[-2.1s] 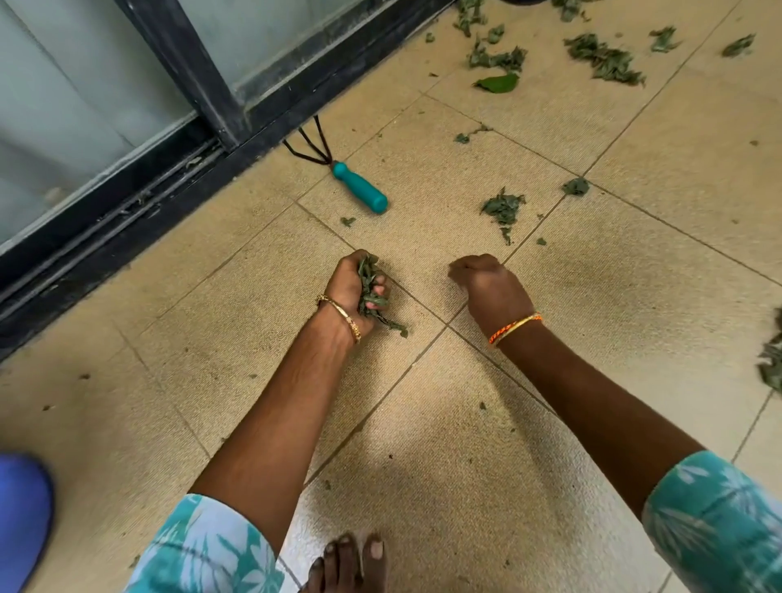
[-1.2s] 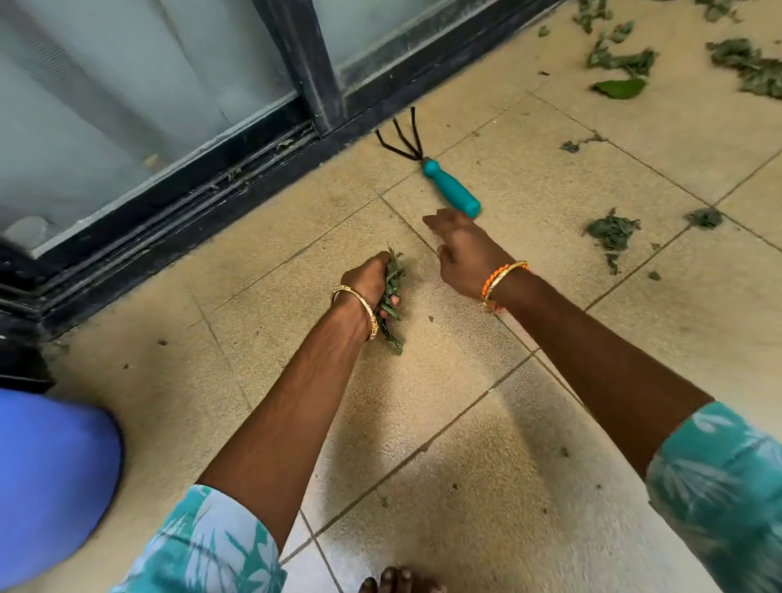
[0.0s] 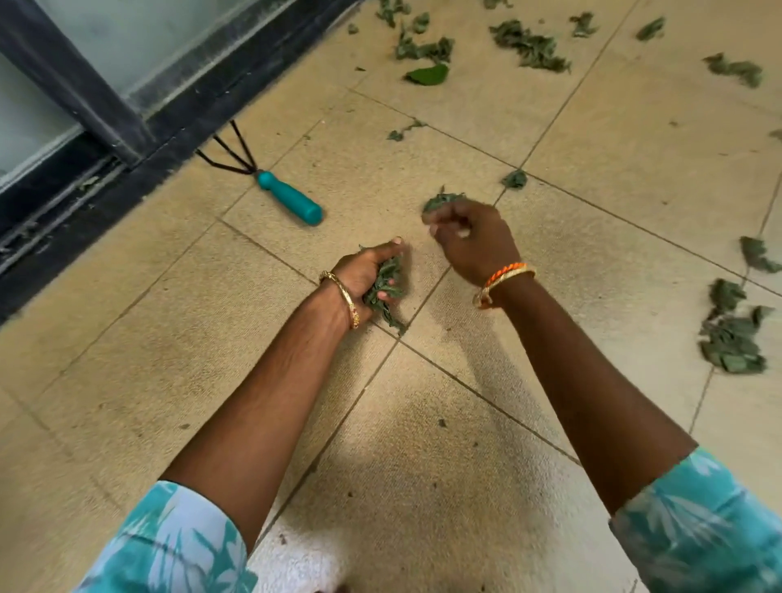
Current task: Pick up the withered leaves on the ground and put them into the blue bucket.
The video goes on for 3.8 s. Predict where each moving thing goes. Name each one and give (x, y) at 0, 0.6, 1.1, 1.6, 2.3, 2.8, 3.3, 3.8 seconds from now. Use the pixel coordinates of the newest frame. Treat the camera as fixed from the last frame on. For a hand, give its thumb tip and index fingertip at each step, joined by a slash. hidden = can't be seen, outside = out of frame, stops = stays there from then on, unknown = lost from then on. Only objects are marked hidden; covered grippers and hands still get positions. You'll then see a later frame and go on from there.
bunch of withered leaves: (384, 287) (377, 289) (422, 297) (392, 278) (412, 297) (434, 341) (364, 329) (472, 344)
left hand: (404, 248)/(406, 260) (391, 261)/(385, 265) (430, 260)/(442, 270) (405, 247)/(399, 255) (429, 267)/(426, 274) (447, 287)/(448, 321) (377, 289)/(375, 306) (508, 285)/(499, 324)
right hand: (433, 230)/(426, 217) (479, 252)/(464, 243) (445, 286)/(433, 248) (454, 210)/(469, 167) (543, 274)/(524, 269) (469, 307)/(465, 285) (435, 210)/(439, 199) (522, 276)/(521, 280)

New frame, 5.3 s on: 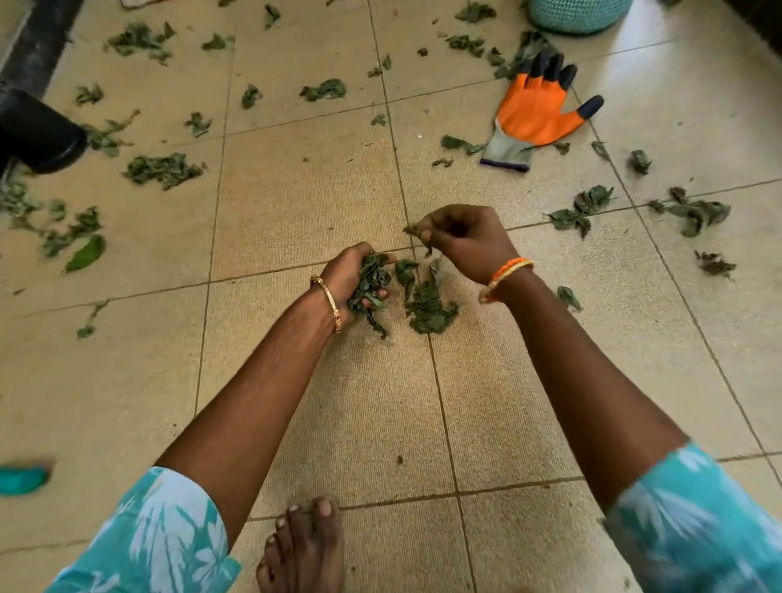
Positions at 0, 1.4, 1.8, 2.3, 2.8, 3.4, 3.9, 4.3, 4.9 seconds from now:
bunch of withered leaves: (370, 284) (354, 303) (324, 292) (345, 291) (375, 284) (382, 280) (384, 300) (431, 316) (450, 301)
left hand: (372, 251)/(398, 262) (368, 285)/(379, 288) (323, 266)/(327, 273) (338, 262)/(340, 269) (376, 248)/(375, 262) (390, 256)/(383, 263) (398, 269)/(398, 284) (466, 271)/(479, 294) (486, 260)/(471, 278)
right hand: (425, 240)/(419, 237) (379, 296)/(384, 286) (400, 295)/(398, 255) (425, 294)/(416, 286) (394, 289)/(399, 282) (436, 320)/(432, 288) (436, 301)/(433, 291) (459, 286)/(467, 262) (557, 303)/(545, 293)

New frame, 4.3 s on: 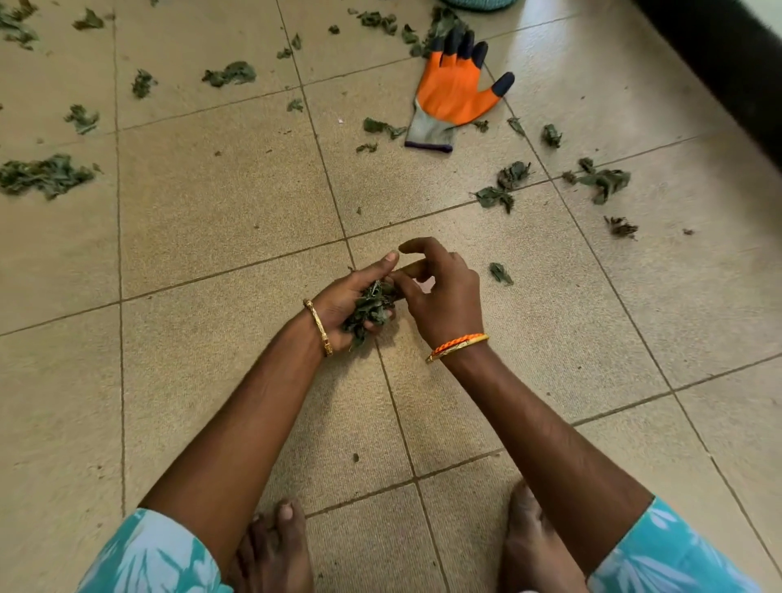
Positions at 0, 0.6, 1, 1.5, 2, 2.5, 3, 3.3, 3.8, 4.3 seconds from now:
bunch of withered leaves: (371, 308) (389, 290) (395, 292) (396, 276) (421, 280) (392, 271) (410, 268) (422, 264) (443, 248) (439, 262)
withered leaf sprig: (494, 197) (494, 197) (494, 197) (486, 202) (443, 239) hidden hidden hidden hidden hidden
crumpled withered leaf: (513, 175) (513, 175) (513, 175) (513, 175) (513, 175) (481, 198) (441, 227) hidden hidden hidden
withered leaf clump: (604, 181) (604, 181) (604, 181) (604, 181) (604, 181) (604, 181) (604, 181) (604, 181) (585, 180) (568, 178)
left hand: (400, 258)/(416, 280) (419, 245)/(407, 265) (427, 251)/(416, 268) (415, 251)/(407, 258) (440, 241)/(444, 259) (406, 240)/(415, 245) (432, 216)/(430, 247) (447, 222)/(444, 238) (466, 219)/(458, 227) (457, 237)/(457, 236)
right hand: (395, 274)/(399, 249) (491, 279)/(479, 271) (416, 273)/(440, 260) (487, 229)/(482, 211) (440, 253)/(444, 246) (499, 191)/(498, 176) (454, 227)/(443, 220) (454, 233)/(451, 206) (548, 185)/(581, 153) (571, 193)/(563, 183)

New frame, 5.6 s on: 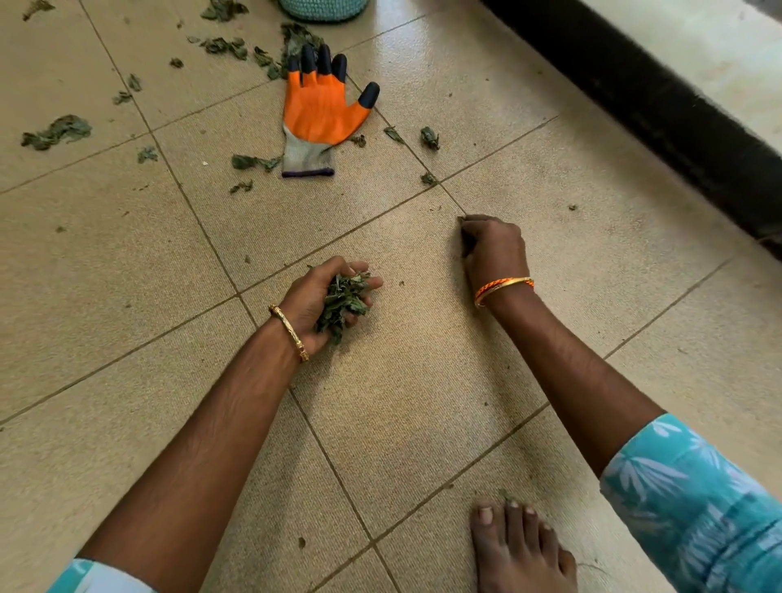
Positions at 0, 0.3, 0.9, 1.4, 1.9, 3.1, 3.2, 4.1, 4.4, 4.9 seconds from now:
bunch of withered leaves: (343, 302) (352, 311) (323, 296) (297, 276) (274, 254) (279, 335) (272, 339) (231, 356) (217, 334) (182, 294)
orange gardening glove: (318, 112) (318, 112) (318, 112) (318, 112) (318, 112) (318, 112) (318, 112) (318, 112) (318, 112) (345, 103)
dark shriveled leaf: (466, 235) (379, 295) hidden hidden hidden hidden hidden hidden hidden hidden
left hand: (356, 274)/(371, 269) (368, 279)/(378, 284) (331, 271)/(340, 270) (304, 252)/(309, 251) (275, 229)/(278, 228) (290, 306)/(294, 310) (280, 309)/(284, 312) (248, 309)/(257, 318) (228, 292)/(222, 300) (190, 257)/(181, 266)
right hand: (475, 240)/(459, 226) (378, 297)/(366, 247) (427, 194)/(420, 173) (437, 138)/(429, 132) (367, 125)/(384, 130) (302, 317)/(281, 243) (307, 317)/(277, 256) (256, 315)/(259, 305) (260, 247)/(245, 241) (342, 182)/(352, 163)

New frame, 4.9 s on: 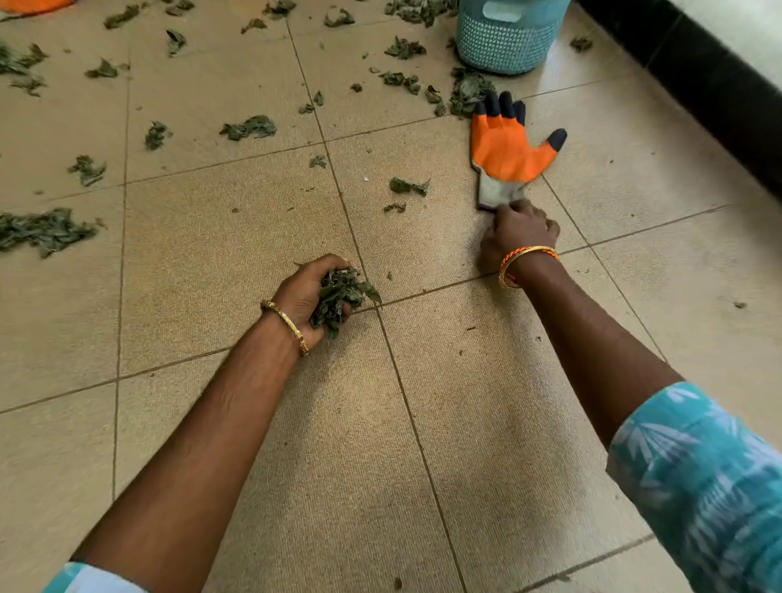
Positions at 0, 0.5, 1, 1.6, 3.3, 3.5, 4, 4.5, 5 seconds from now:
bunch of withered leaves: (341, 297) (318, 297) (324, 296) (211, 402) hidden hidden hidden hidden hidden
narrow withered leaf sprig: (408, 186) (408, 205) (408, 224) hidden hidden hidden hidden hidden hidden
left hand: (352, 265)/(344, 271) (325, 264)/(317, 269) (330, 260)/(321, 265) unknown
right hand: (493, 225)/(504, 208) (386, 216)/(375, 203) (411, 228)/(403, 224) unknown

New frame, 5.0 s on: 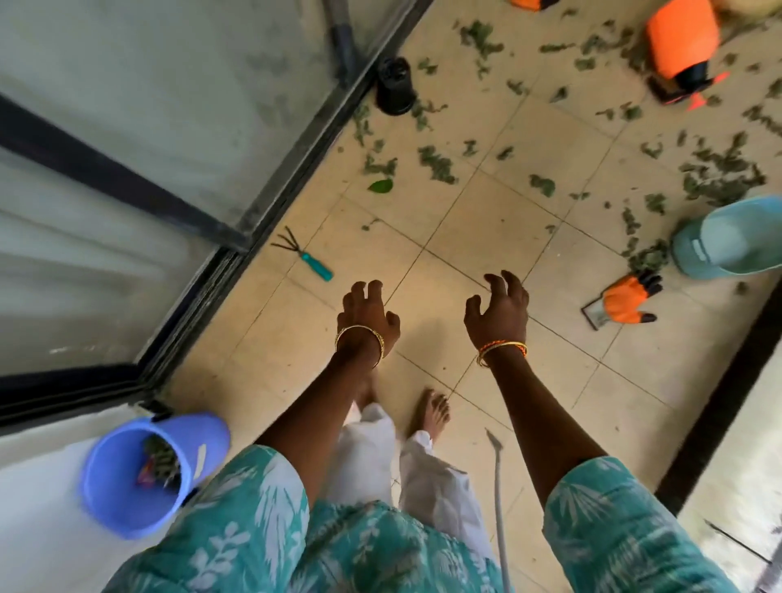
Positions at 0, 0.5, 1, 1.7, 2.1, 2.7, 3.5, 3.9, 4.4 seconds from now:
flat fresh green leaf: (381, 186) (381, 186) (381, 186) (381, 186) (380, 188) (379, 192) (360, 197) (374, 196) hidden
left hand: (388, 310)/(378, 281) (371, 231)/(365, 214) (350, 206)/(348, 203) (372, 184)/(375, 189) (379, 183)/(383, 189) (358, 184)/(359, 189) (363, 176)/(359, 182) (371, 182)/(384, 189) (365, 187)/(361, 189)
right hand: (476, 296)/(487, 275) (447, 223)/(447, 215) (373, 232)/(372, 213) (386, 215)/(382, 219) (376, 191)/(373, 183) (387, 198)/(381, 193) (389, 180)/(389, 172) (393, 179)/(389, 176) (388, 172)/(378, 162)

